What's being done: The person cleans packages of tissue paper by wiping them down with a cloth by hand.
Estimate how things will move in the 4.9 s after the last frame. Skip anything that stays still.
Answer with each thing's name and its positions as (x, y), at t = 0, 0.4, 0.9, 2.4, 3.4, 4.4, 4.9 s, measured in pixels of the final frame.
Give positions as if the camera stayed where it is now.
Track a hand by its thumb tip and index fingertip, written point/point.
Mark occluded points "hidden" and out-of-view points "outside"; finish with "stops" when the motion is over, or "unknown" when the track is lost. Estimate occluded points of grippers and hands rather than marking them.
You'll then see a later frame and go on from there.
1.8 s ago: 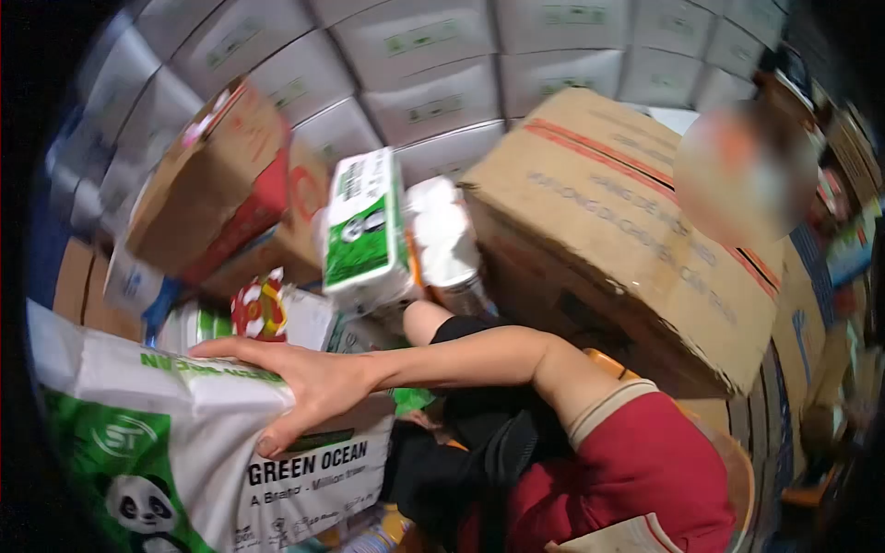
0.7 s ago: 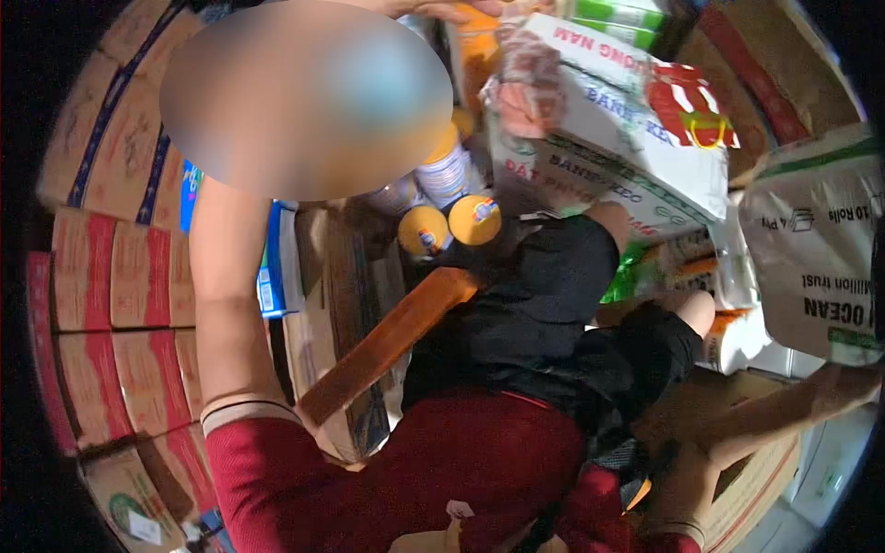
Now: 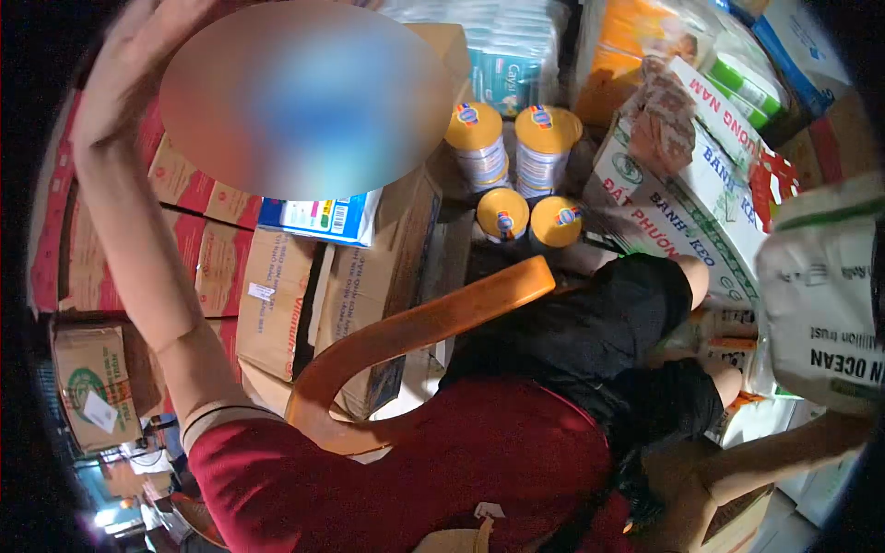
green and white panda tissue pack: (827, 297) (763, 126) (120, 170) (303, 296) hidden hidden hidden

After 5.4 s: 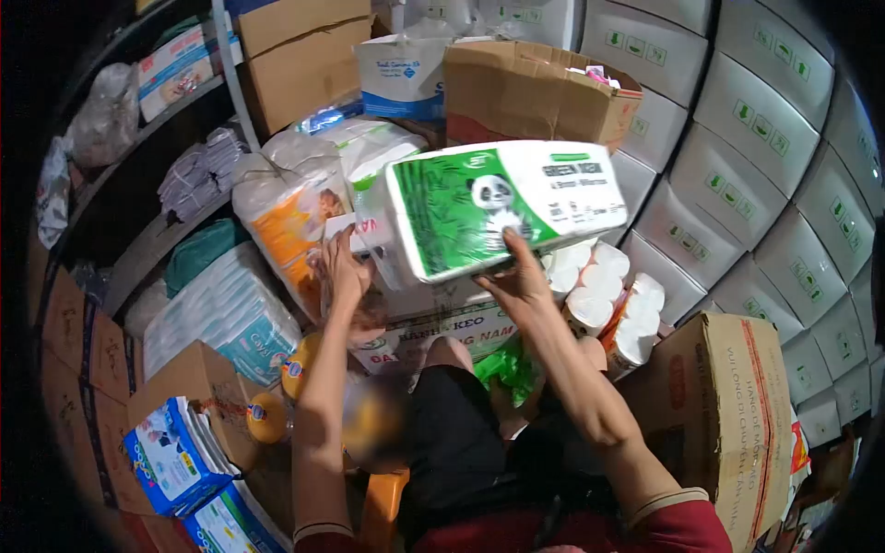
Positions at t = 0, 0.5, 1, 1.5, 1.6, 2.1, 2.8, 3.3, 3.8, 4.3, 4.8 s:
green and white panda tissue pack: (498, 207) (448, 239) (452, 236) (450, 238) (450, 241) (456, 235) (448, 237) (436, 244) (446, 239) (445, 244) (451, 234)
pink patterned cloth: (357, 315) (291, 281) (518, 179) (494, 214) (505, 211) (569, 218) (463, 224) (496, 208) (533, 198) (486, 219) (533, 223)
left hand: (368, 257)/(347, 231) (281, 264)/(265, 249) (425, 189)/(422, 185) (433, 233)/(417, 218) stops
right hand: (508, 232)/(497, 234) (416, 258)/(412, 265) (489, 189)/(506, 166) (457, 224)/(457, 211) (477, 216)/(477, 202) (570, 225)/(572, 205) (450, 219)/(454, 197) (508, 202)/(516, 183) (538, 172)/(545, 163) (462, 209)/(467, 191) (538, 217)/(550, 202)

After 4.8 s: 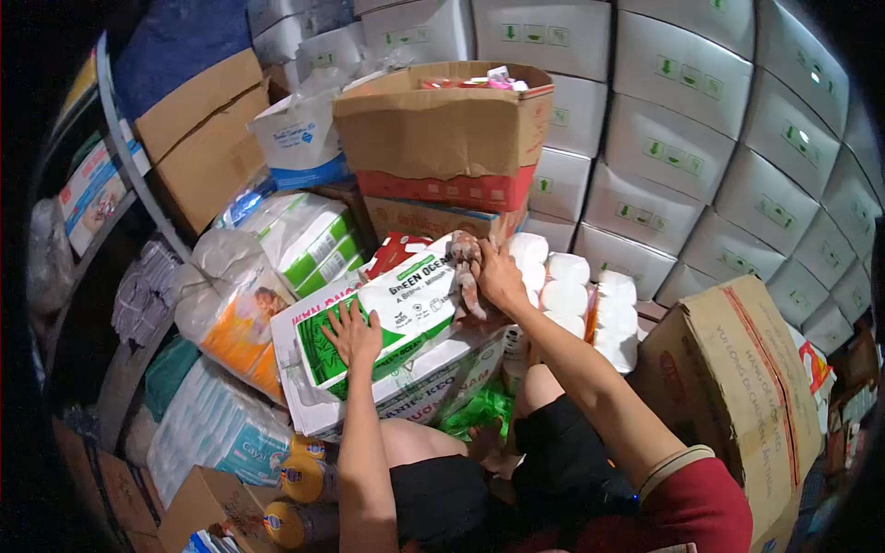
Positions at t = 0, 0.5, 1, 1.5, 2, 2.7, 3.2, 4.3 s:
green and white panda tissue pack: (390, 307) (431, 305) (408, 304) (397, 310) stops
pink patterned cloth: (470, 272) (388, 288) (367, 326) (376, 308) (270, 396) (366, 317) (315, 340) (347, 304)
left hand: (374, 314)/(350, 301) (335, 295)/(315, 279) (387, 321)/(374, 304) (389, 287)/(380, 269) (250, 365)/(246, 354) (376, 299)/(363, 279) (315, 319)/(299, 305) (332, 279)/(319, 263)
right hand: (474, 264)/(482, 242) (380, 256)/(393, 220) (423, 285)/(435, 256) (423, 283)/(432, 256) (425, 284)/(435, 255) (423, 284)/(434, 256) (425, 285)/(435, 257) (388, 273)/(406, 234)

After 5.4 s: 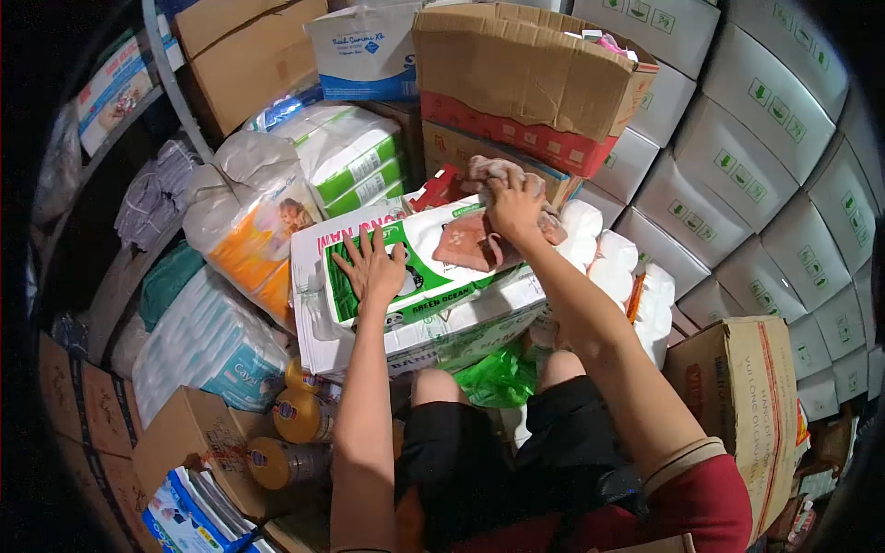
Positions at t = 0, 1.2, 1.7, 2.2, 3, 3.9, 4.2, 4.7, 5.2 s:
green and white panda tissue pack: (429, 260) (432, 262) (453, 251) (428, 277) (451, 262) (435, 270) (437, 267) (446, 260) (440, 259)
pink patterned cloth: (495, 218) (530, 273) (559, 274) (495, 208) (598, 243) (548, 207) (596, 209) (359, 275) (336, 285)
left hand: (399, 247)/(373, 227) (337, 267)/(344, 263) (352, 277)/(314, 217) (329, 301)/(296, 238) (407, 228)/(384, 223) (403, 231)/(385, 228) (389, 195)/(366, 179) (431, 255)/(397, 215) (361, 250)/(336, 219)
right hand: (489, 194)/(492, 180) (528, 242)/(542, 208) (572, 246)/(579, 222) (480, 193)/(500, 126) (610, 217)/(616, 198) (541, 205)/(550, 172) (600, 187)/(610, 164) (459, 196)/(468, 178) (464, 210)/(469, 200)

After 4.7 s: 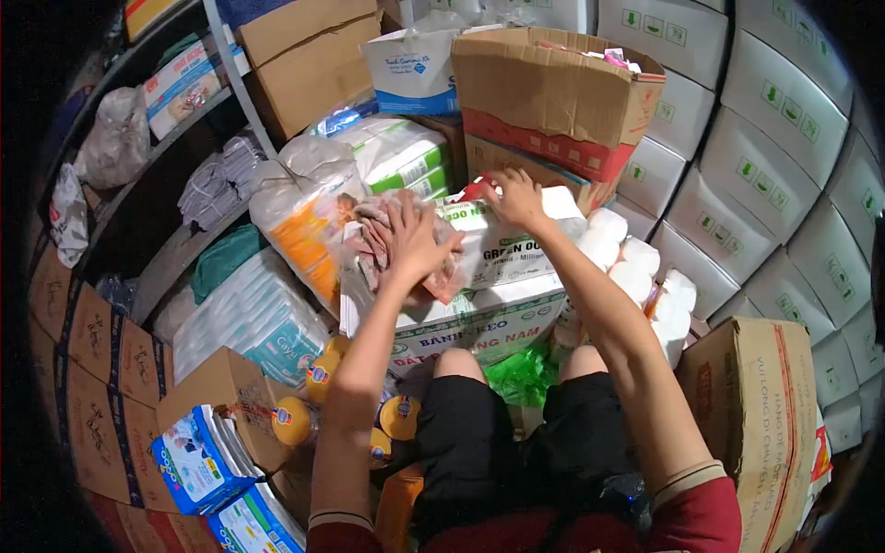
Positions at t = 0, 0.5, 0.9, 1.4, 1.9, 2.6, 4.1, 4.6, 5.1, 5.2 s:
green and white panda tissue pack: (470, 242) (467, 242) (463, 243) (461, 263) (474, 293) (466, 266) (478, 262) (474, 254) (468, 263) (470, 263)
pink patterned cloth: (397, 246) (378, 253) (326, 259) (519, 195) (555, 187) (567, 185) (584, 218) (476, 242) (517, 216) (525, 215)
left hand: (457, 234)/(431, 202) (400, 226)/(382, 201) (315, 225)/(303, 211) (456, 137)/(437, 120) (435, 315)/(439, 260) (445, 305)/(444, 276) (434, 241)/(415, 228) stops
right hand: (482, 189)/(492, 176) (487, 201)/(493, 195) (493, 199)/(495, 193) (523, 167)/(514, 164) (551, 167)/(550, 157) (562, 163)/(561, 155) (592, 203)/(604, 189) (458, 233)/(456, 209) (518, 207)/(526, 192) (527, 210)/(536, 189)

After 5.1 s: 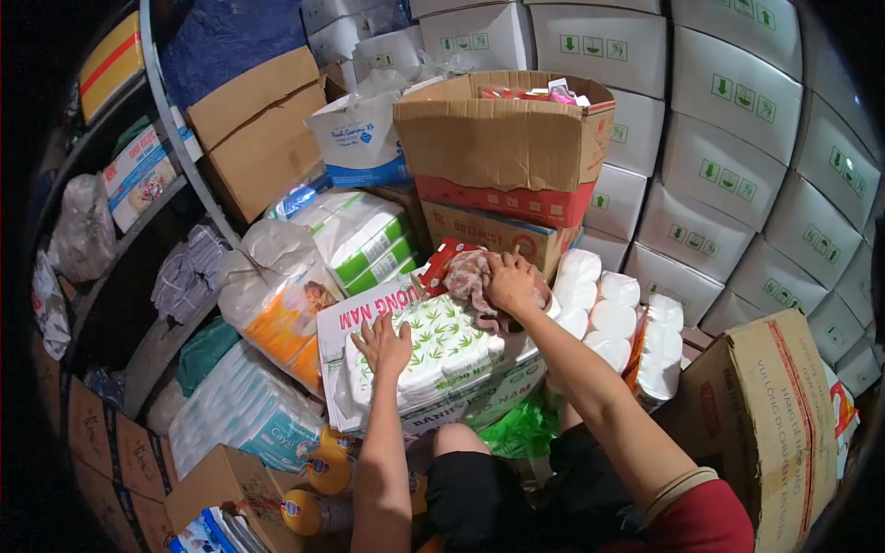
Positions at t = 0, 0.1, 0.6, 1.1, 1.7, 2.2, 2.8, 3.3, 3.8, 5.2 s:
pink patterned cloth: (487, 283) (494, 282) (552, 289) (447, 317) (452, 296) (490, 273) (531, 260) (439, 338) (440, 336) (454, 335)
left hand: (406, 326)/(386, 315) (405, 326)/(386, 314) (405, 326)/(385, 314) (404, 327)/(386, 315) (406, 327)/(387, 315) (406, 326)/(386, 315) (406, 325)/(386, 315) (408, 300)/(386, 290) (473, 316)/(452, 287) (475, 329)/(457, 305)
right hand: (486, 275)/(491, 257) (496, 276)/(502, 252) (569, 283)/(577, 269) (427, 327)/(421, 307) (436, 289)/(443, 276) (490, 265)/(498, 242) (534, 232)/(545, 211) (485, 299)/(492, 280) (495, 303)/(493, 282) (497, 304)/(496, 285)

